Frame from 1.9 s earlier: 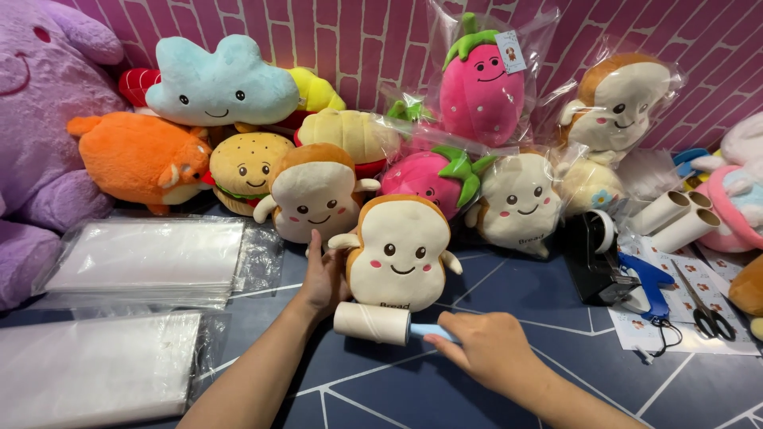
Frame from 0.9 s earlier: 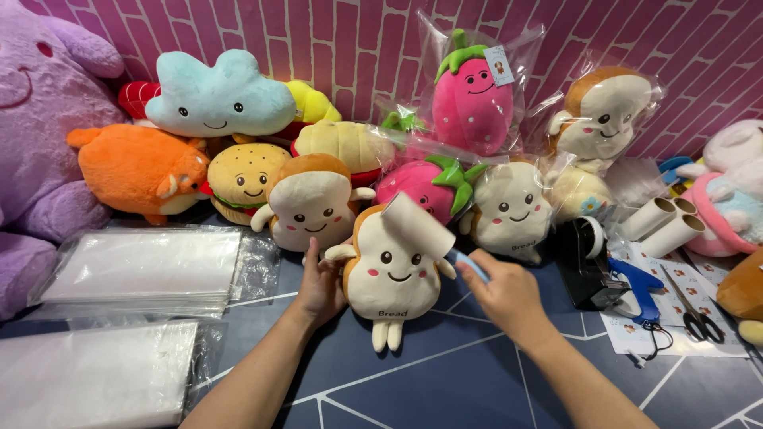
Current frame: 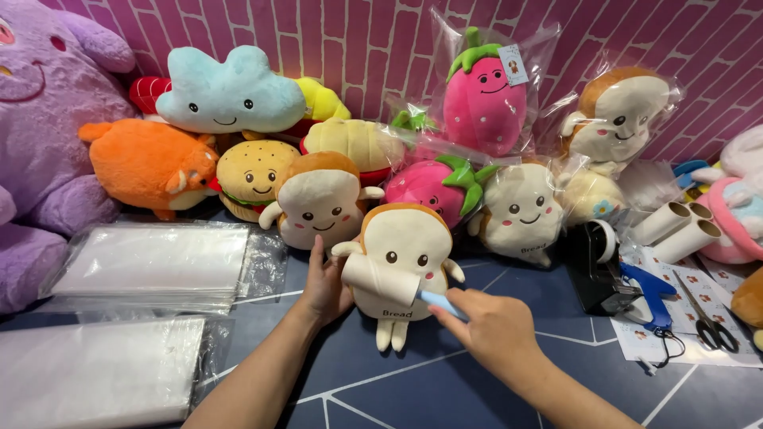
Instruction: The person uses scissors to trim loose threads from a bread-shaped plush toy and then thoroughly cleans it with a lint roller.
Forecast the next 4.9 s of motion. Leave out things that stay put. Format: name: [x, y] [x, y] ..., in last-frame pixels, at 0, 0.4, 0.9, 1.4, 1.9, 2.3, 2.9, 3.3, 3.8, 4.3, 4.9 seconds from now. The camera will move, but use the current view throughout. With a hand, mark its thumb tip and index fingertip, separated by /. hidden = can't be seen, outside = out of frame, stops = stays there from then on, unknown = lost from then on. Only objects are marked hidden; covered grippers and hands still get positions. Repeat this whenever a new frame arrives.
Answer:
lint roller with blue handle: [396, 285] [401, 340] [484, 255] [481, 266] [504, 275] [524, 294] [511, 254] [512, 253] stops
left hand: [321, 234]/[374, 228] [335, 241]/[374, 232] [360, 249]/[380, 254] [355, 247]/[371, 231] [332, 241]/[367, 233] stops
right hand: [435, 309]/[448, 304] [442, 350]/[452, 335] [499, 284]/[504, 292] [497, 292]/[499, 298] [512, 302]/[505, 298] [501, 304]/[503, 287] [508, 284]/[511, 260] [523, 283]/[507, 258] [540, 269]/[500, 307] [506, 272]/[506, 309] [520, 267]/[507, 305]

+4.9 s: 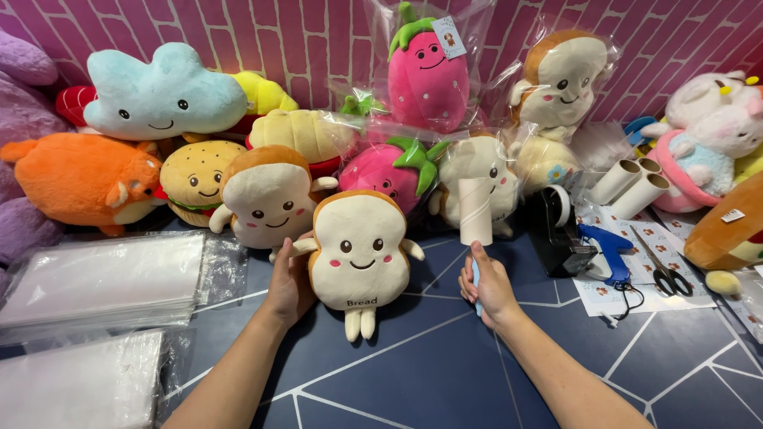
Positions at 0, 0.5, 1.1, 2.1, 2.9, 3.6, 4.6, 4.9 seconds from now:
lint roller with blue handle: [476, 226] [476, 226] [472, 228] [464, 228] [382, 284] [384, 224] [340, 286] [357, 308]
left hand: [287, 237]/[325, 228] [286, 237]/[326, 228] [285, 237]/[325, 227] [288, 237]/[324, 227] [300, 235]/[336, 231] [280, 235]/[329, 223] [262, 233]/[325, 221] [275, 231]/[326, 220]
right hand: [478, 240]/[470, 279] [499, 237]/[471, 279] [501, 238]/[468, 280] [478, 243]/[455, 277] [415, 300]/[406, 287] [424, 262]/[416, 240] [393, 314]/[372, 293] [408, 324]/[392, 305]

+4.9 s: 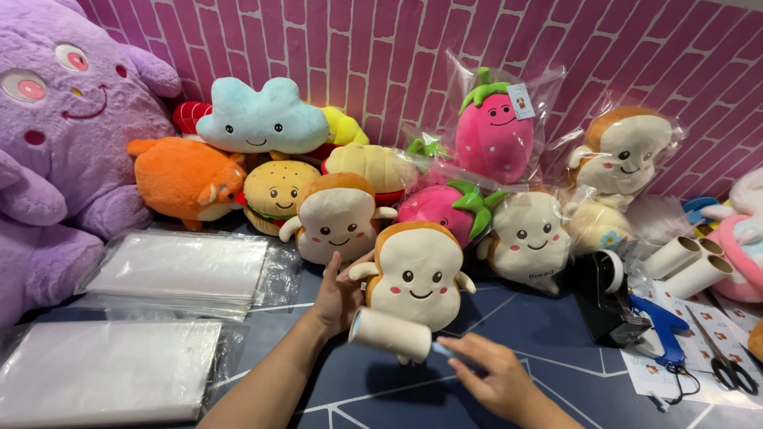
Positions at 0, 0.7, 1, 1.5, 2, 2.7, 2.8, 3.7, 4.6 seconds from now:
lint roller with blue handle: [404, 337] [413, 342] [487, 269] [420, 325] [464, 285] [434, 323] [433, 323] [421, 344] [470, 267]
left hand: [340, 251]/[383, 248] [367, 263]/[382, 259] [369, 260]/[387, 255] [363, 258]/[387, 255] [361, 256]/[384, 255] [369, 256]/[385, 250] [369, 257]/[385, 255] [369, 264]/[383, 260] [367, 255]/[387, 255]
right hand: [453, 363]/[440, 341] [453, 351]/[451, 335] [503, 308]/[503, 294] [457, 341]/[454, 327] [489, 315]/[484, 312] [464, 339]/[459, 332] [464, 339]/[457, 334] [454, 349]/[462, 356] [492, 308]/[492, 294]

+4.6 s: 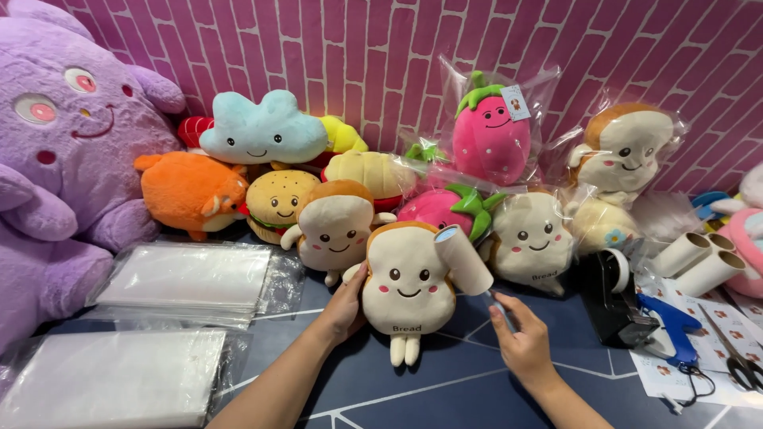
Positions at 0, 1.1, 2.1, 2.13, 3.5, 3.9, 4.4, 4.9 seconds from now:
bread-shaped plush toy: [408, 281] [414, 284] [410, 283] [410, 283] [397, 290] [392, 301] [399, 284] [397, 282]
lint roller with blue handle: [470, 272] [399, 337] [427, 268] [421, 275] [475, 265] [456, 283] [424, 358] [445, 348]
left hand: [366, 262]/[387, 261] [336, 258]/[383, 258] [331, 257]/[387, 258] [331, 257]/[387, 259] [355, 262]/[383, 264] [358, 259]/[381, 271] [355, 260]/[379, 263] [351, 259]/[380, 260]
right hand: [493, 312]/[493, 298] [445, 360]/[431, 343] [462, 310]/[455, 290] [456, 317]/[448, 296] [501, 300]/[498, 291] [485, 314]/[479, 306] [458, 364]/[469, 357] [479, 361]/[492, 358]

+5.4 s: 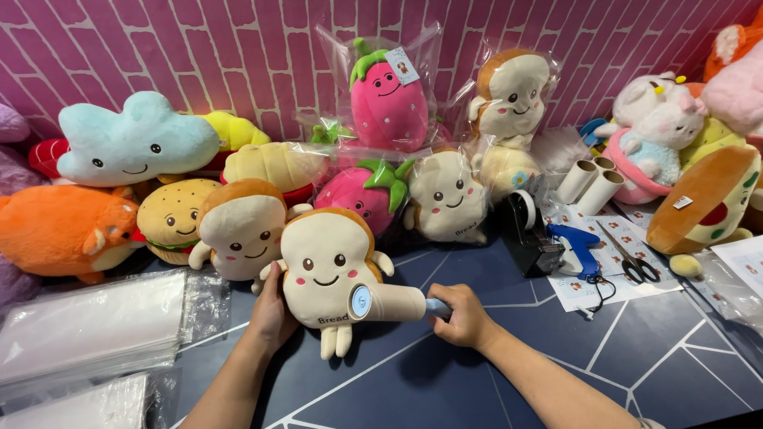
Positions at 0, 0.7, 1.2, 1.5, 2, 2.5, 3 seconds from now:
bread-shaped plush toy: [330, 269] [332, 271] [334, 271] [335, 273] [336, 282] [341, 281] [345, 271]
lint roller with blue handle: [399, 304] [436, 216] [401, 253] [396, 249] [402, 241] [398, 250] [396, 269]
left hand: [278, 255]/[312, 255] [276, 258]/[312, 257] [281, 261]/[313, 253] [284, 261]/[314, 256] [284, 264]/[317, 262] [286, 265]/[313, 260] [305, 271]/[315, 265]
right hand: [428, 318]/[433, 313] [452, 271]/[463, 248] [431, 294]/[429, 270] [426, 291]/[421, 267] [431, 287]/[429, 261] [427, 293]/[424, 271] [427, 301]/[426, 281]

